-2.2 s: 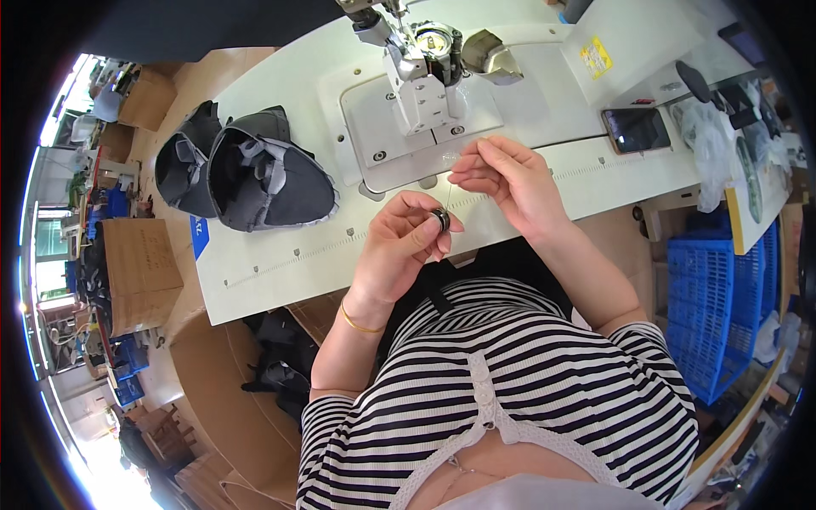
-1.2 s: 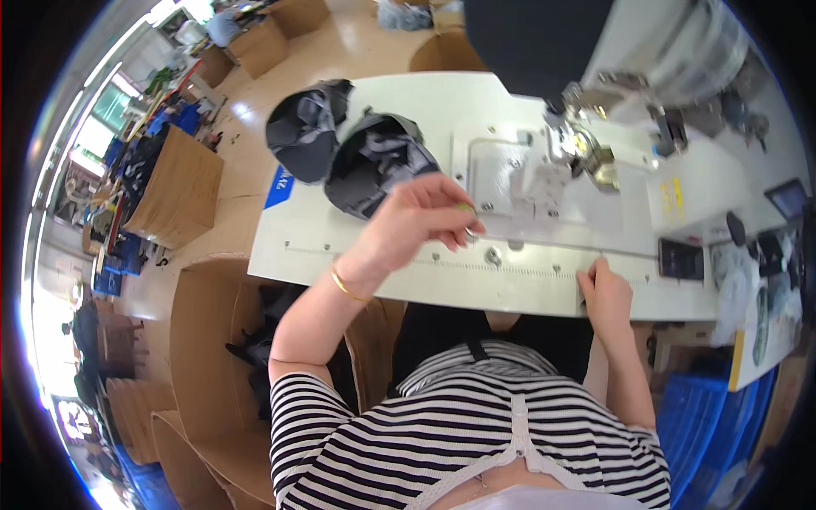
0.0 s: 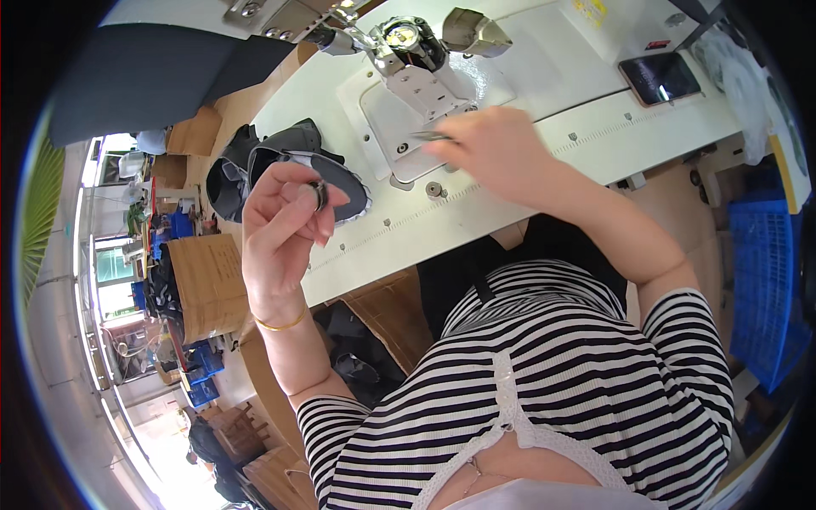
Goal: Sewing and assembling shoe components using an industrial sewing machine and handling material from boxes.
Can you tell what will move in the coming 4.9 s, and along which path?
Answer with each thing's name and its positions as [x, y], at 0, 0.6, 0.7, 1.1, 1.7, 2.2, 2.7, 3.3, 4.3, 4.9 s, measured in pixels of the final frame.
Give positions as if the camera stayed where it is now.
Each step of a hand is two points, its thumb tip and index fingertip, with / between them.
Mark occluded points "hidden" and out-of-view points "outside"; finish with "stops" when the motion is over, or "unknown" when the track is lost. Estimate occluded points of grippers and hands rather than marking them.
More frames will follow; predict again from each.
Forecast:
bobbin wound with dark thread: [319, 195] [329, 203] [336, 205] [358, 205] [435, 218] [466, 229] [397, 19] hidden hidden hidden
metal thread snips: [436, 136] [391, 179] [384, 177] [384, 163] [553, 134] stops
metal bobbin housing cover: [474, 33] [474, 33] [474, 33] [474, 33] [474, 33] [474, 33] hidden hidden [500, 32] [404, 32]
left hand: [305, 192]/[313, 175] [313, 206]/[321, 181] [321, 209]/[327, 183] [349, 209]/[353, 184] [434, 215]/[448, 206] [467, 252]/[485, 244] [438, 218]/[441, 205] [410, 203]/[410, 192] outside [371, 18]/[386, 9]
right hand: [439, 155]/[454, 144] [389, 207]/[415, 176] [381, 205]/[409, 176] [383, 184]/[420, 170] [489, 159]/[481, 140] [482, 236]/[468, 230] [413, 27]/[410, 20] [430, 41]/[422, 32] outside [452, 112]/[437, 71]

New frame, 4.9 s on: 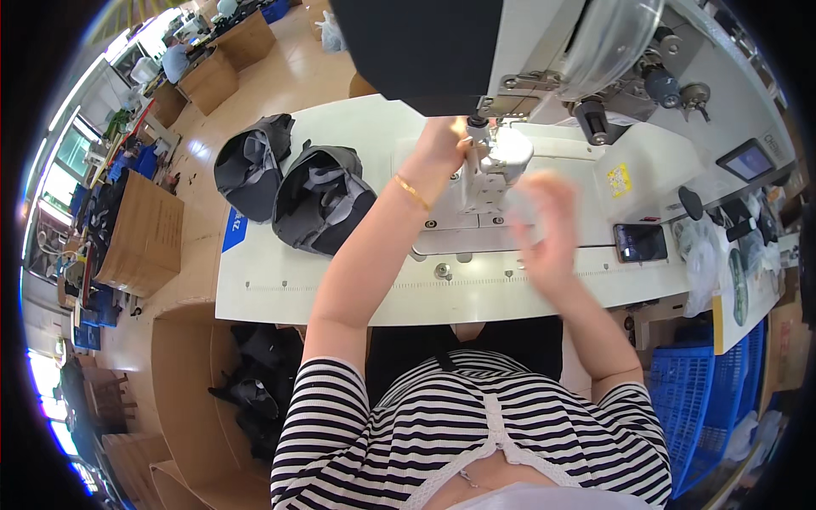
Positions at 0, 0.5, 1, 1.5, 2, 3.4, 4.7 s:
empty metal bobbin: [442, 272] [468, 270] [697, 113] [690, 101] stops
left hand: [468, 108]/[480, 107] [475, 184]/[475, 167] [673, 120]/[668, 146] [708, 157]/[704, 138] [694, 198]/[691, 198] [667, 165]/[663, 150] [658, 163]/[674, 165]
right hand: [502, 223]/[510, 188] [472, 271]/[470, 261] [692, 127]/[710, 121] [771, 134]/[766, 112] [674, 232]/[668, 223] [696, 147]/[708, 152] [706, 112]/[708, 110]

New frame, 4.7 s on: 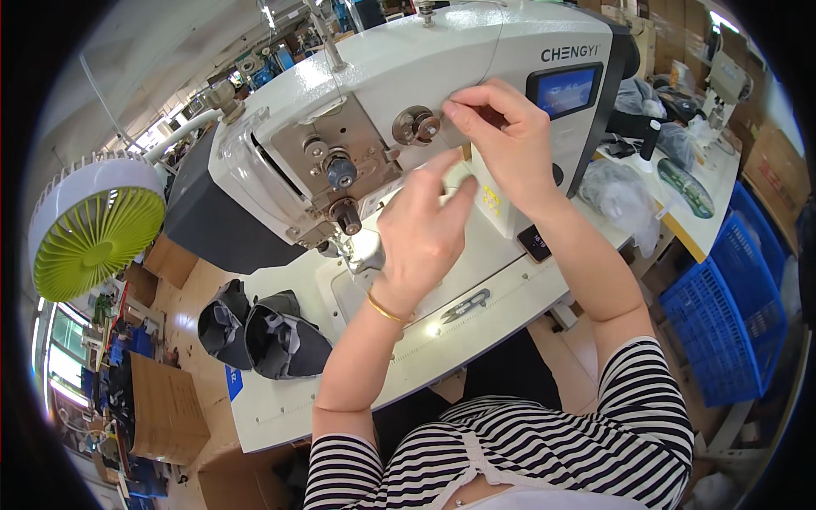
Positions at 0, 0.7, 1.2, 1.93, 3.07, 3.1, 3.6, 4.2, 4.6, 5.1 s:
metal thread snips: [465, 306] [460, 304] [499, 167] [458, 134] [473, 295] stops
black and grey shoe upper: [284, 338] [284, 338] [284, 338] [284, 338] [289, 341] [288, 342] [306, 310] [305, 301] stops
left hand: [447, 187]/[458, 177] [456, 227]/[456, 221] [460, 235]/[460, 226] [479, 232]/[483, 227] [310, 373]/[315, 358] [313, 371]/[313, 354] [327, 346]/[324, 322] [317, 324]/[315, 303] stops
right hand: [453, 112]/[455, 107] [473, 310]/[471, 302] [495, 179]/[496, 175] [461, 142]/[478, 146] [326, 325]/[333, 335] [329, 324]/[334, 335] [363, 308]/[365, 322] [361, 289]/[359, 306] [364, 290]/[362, 305] [363, 300]/[363, 318]

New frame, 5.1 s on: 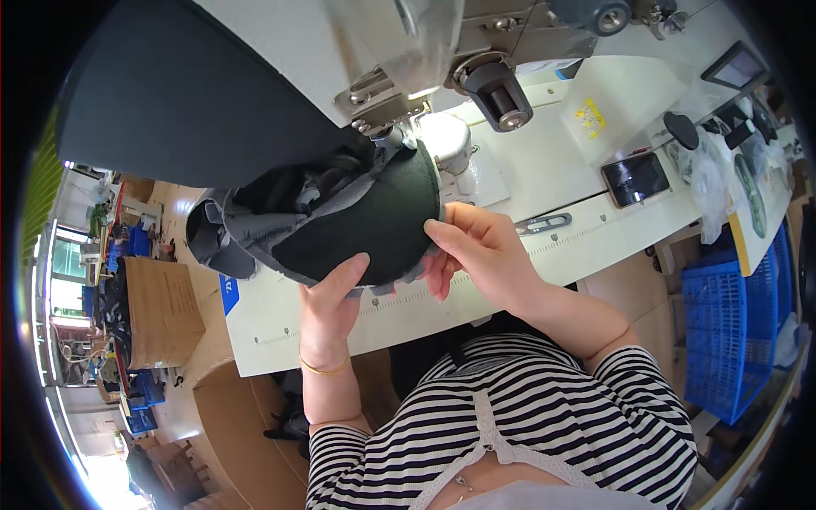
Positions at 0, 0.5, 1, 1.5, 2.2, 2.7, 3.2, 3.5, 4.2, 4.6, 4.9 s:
black and grey shoe upper: [338, 217] [334, 210] [327, 200] [321, 200] [328, 222] [334, 221] [337, 234] [331, 227] [341, 217] [342, 217] [338, 222]
left hand: [359, 260]/[360, 219] [357, 240]/[350, 196] [370, 220]/[352, 181] [383, 198]/[368, 171] [414, 180]/[434, 190] [248, 193]/[274, 173] [221, 204]/[260, 171] [220, 216]/[251, 176] [227, 244]/[246, 192] unknown
right hand: [432, 222]/[426, 246] [430, 200]/[422, 227] [430, 194]/[419, 223] [424, 187]/[414, 212] [435, 168]/[423, 191] [408, 216]/[396, 236] [432, 201]/[409, 221] [434, 191]/[409, 210] [446, 177]/[428, 194] [451, 181]/[448, 214] [445, 208]/[438, 229]

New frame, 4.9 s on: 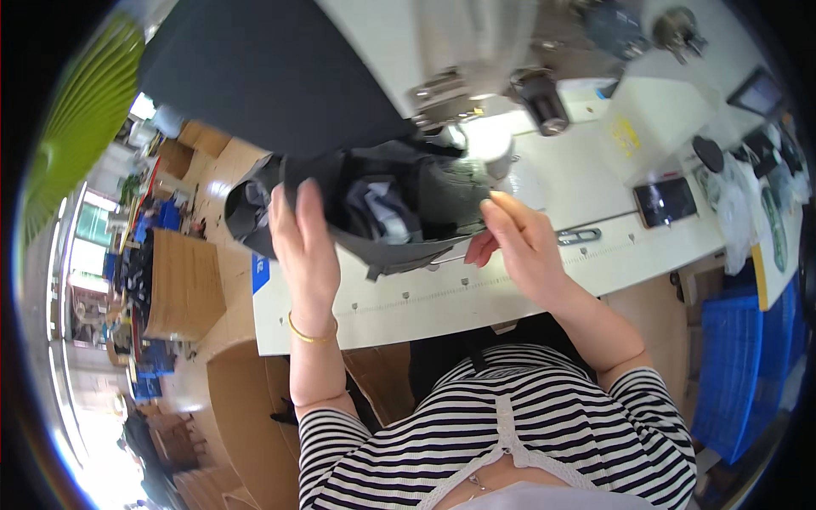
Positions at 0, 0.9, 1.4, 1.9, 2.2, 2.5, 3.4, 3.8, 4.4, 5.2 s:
black and grey shoe upper: [251, 209] [267, 197] [365, 218] [396, 203] [404, 198] [405, 195] [405, 196] [406, 201] [405, 187] [396, 180]
left hand: [302, 190]/[311, 177] [261, 222]/[261, 220] [348, 258]/[354, 248] [400, 245]/[414, 228] [403, 244]/[415, 223] [396, 241]/[407, 222] [397, 242]/[407, 221] [395, 243]/[405, 220] [399, 217]/[402, 191] [431, 189]/[430, 170]
right hand: [489, 206]/[480, 227] [414, 273]/[406, 259] [431, 242]/[422, 230] [470, 203]/[454, 204] [471, 200]/[458, 205] [464, 203]/[453, 207] [461, 206]/[449, 212] [470, 236]/[457, 250] [472, 196]/[458, 218] [477, 174]/[462, 198]

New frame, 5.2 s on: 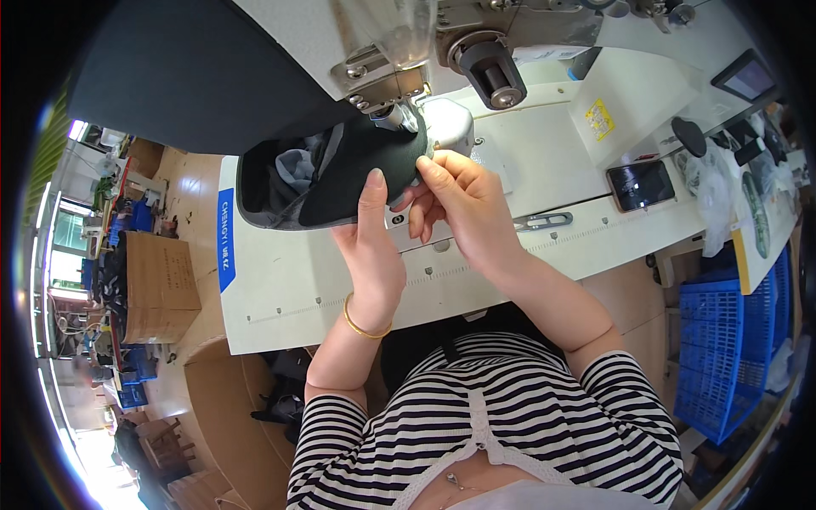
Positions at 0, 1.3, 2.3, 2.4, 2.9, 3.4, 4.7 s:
black and grey shoe upper: [329, 173] [338, 203] [335, 197] [335, 194] [331, 191] [338, 184] hidden
left hand: [378, 179]/[378, 159] [254, 163]/[287, 149] [225, 201]/[256, 183] [225, 199]/[256, 182] [224, 187]/[252, 163] [239, 158]/[253, 143] [389, 426]/[397, 433]
right hand: [427, 160]/[413, 186] [428, 187]/[404, 204] [437, 175]/[414, 189] [437, 173]/[412, 185] [431, 174]/[434, 201] [458, 204]/[435, 195] [277, 349]/[271, 344]

